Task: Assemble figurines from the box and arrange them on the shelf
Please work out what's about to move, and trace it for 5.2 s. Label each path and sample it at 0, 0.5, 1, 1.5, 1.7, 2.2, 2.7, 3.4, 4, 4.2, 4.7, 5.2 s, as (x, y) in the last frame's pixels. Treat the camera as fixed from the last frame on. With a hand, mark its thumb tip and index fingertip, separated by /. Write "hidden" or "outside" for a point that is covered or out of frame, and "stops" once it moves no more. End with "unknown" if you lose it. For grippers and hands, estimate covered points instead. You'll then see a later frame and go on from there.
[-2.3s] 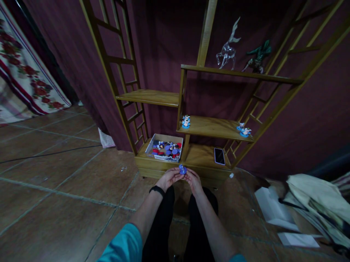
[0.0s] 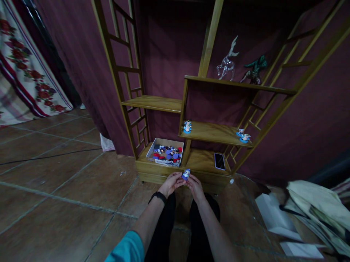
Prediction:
left hand: (182, 175)/(181, 175) (184, 176)/(185, 174) (184, 174)/(184, 173) (184, 174)/(184, 173) (185, 175)/(185, 174) (187, 178)/(187, 174) (188, 177)/(188, 174) (187, 175)/(188, 174) (187, 176)/(188, 174) (188, 177)/(189, 173) (185, 175)/(186, 172) (185, 175)/(184, 169)

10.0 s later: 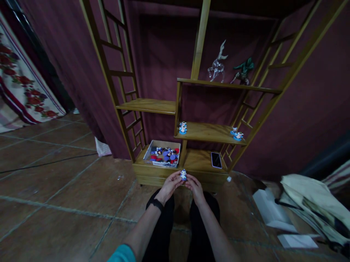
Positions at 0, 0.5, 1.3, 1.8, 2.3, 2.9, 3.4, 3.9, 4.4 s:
purple and white duck figurine with base: (184, 175) (185, 180) (200, 143) (193, 131) (193, 131) (195, 127) (192, 126) stops
left hand: (182, 179)/(182, 172) (184, 186)/(185, 180) (180, 173)/(183, 171) (178, 172)/(180, 170) (179, 173)/(182, 171) (179, 172)/(181, 171) (179, 173)/(181, 172) (179, 173)/(182, 172) (175, 173)/(177, 171)
right hand: (190, 179)/(187, 176) (188, 183)/(188, 176) (199, 143)/(201, 138) (193, 130)/(194, 126) (193, 132)/(193, 128) (191, 130)/(193, 124) (190, 129)/(191, 125) (191, 130)/(191, 125) (193, 127)/(194, 122)

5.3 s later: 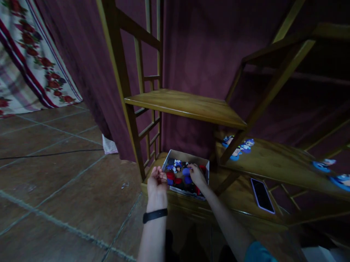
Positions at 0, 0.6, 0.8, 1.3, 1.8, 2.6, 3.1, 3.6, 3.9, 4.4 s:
round purple base: (186, 172) (184, 171) (183, 163) (165, 162) (156, 163) (166, 162) (184, 169) (194, 171) stops
purple and white duck figure: hidden hidden hidden hidden hidden (185, 166) (202, 178) (208, 181) (206, 176) (205, 174)
left hand: (161, 172)/(157, 168) (163, 167)/(159, 163) (167, 165)/(166, 161) (164, 162)/(165, 159) (156, 165)/(154, 161) (166, 164)/(165, 159) (184, 167)/(186, 163) (191, 166)/(194, 166) (196, 168)/(200, 169) (199, 169)/(200, 170)
right hand: (191, 170)/(186, 168) (188, 173)/(184, 170) (184, 164)/(184, 161) (186, 159)/(184, 158) (183, 167)/(178, 163) (188, 168)/(185, 166) (206, 178)/(204, 177) (209, 177)/(208, 175) (207, 178)/(205, 173) (207, 176)/(205, 172)

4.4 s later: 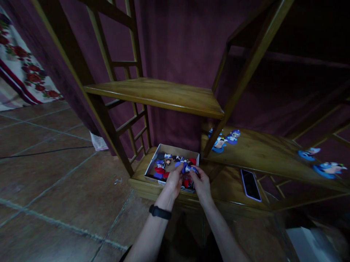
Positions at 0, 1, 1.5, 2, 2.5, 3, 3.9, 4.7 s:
round purple base: (180, 167) (177, 167) (177, 167) (180, 173) (183, 177) (183, 178) (185, 178) (183, 180)
purple and white duck figure: (190, 169) (188, 170) (185, 172) (185, 173) (186, 172) (185, 172) stops
left hand: (184, 164)/(186, 164) (183, 166)/(186, 167) (180, 167)/(183, 169) (181, 169)/(183, 170) (183, 174)/(182, 173) (185, 178)/(184, 173) (183, 176)/(182, 174) (181, 175)/(181, 175)
right hand: (192, 171)/(191, 166) (190, 173)/(189, 167) (186, 175)/(185, 169) (187, 176)/(185, 169) (186, 177)/(186, 168) (186, 177)/(184, 173) (192, 176)/(189, 172) (189, 179)/(185, 174)

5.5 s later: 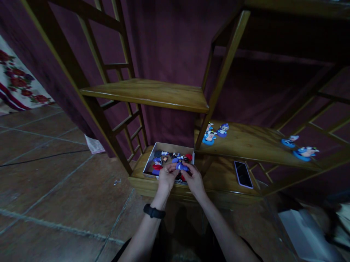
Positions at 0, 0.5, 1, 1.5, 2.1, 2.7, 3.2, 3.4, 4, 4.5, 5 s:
round purple base: (179, 167) (180, 168) (179, 169) (179, 174) (180, 175) (179, 174) stops
purple and white duck figure: (184, 168) (185, 170) (184, 170) (179, 167) stops

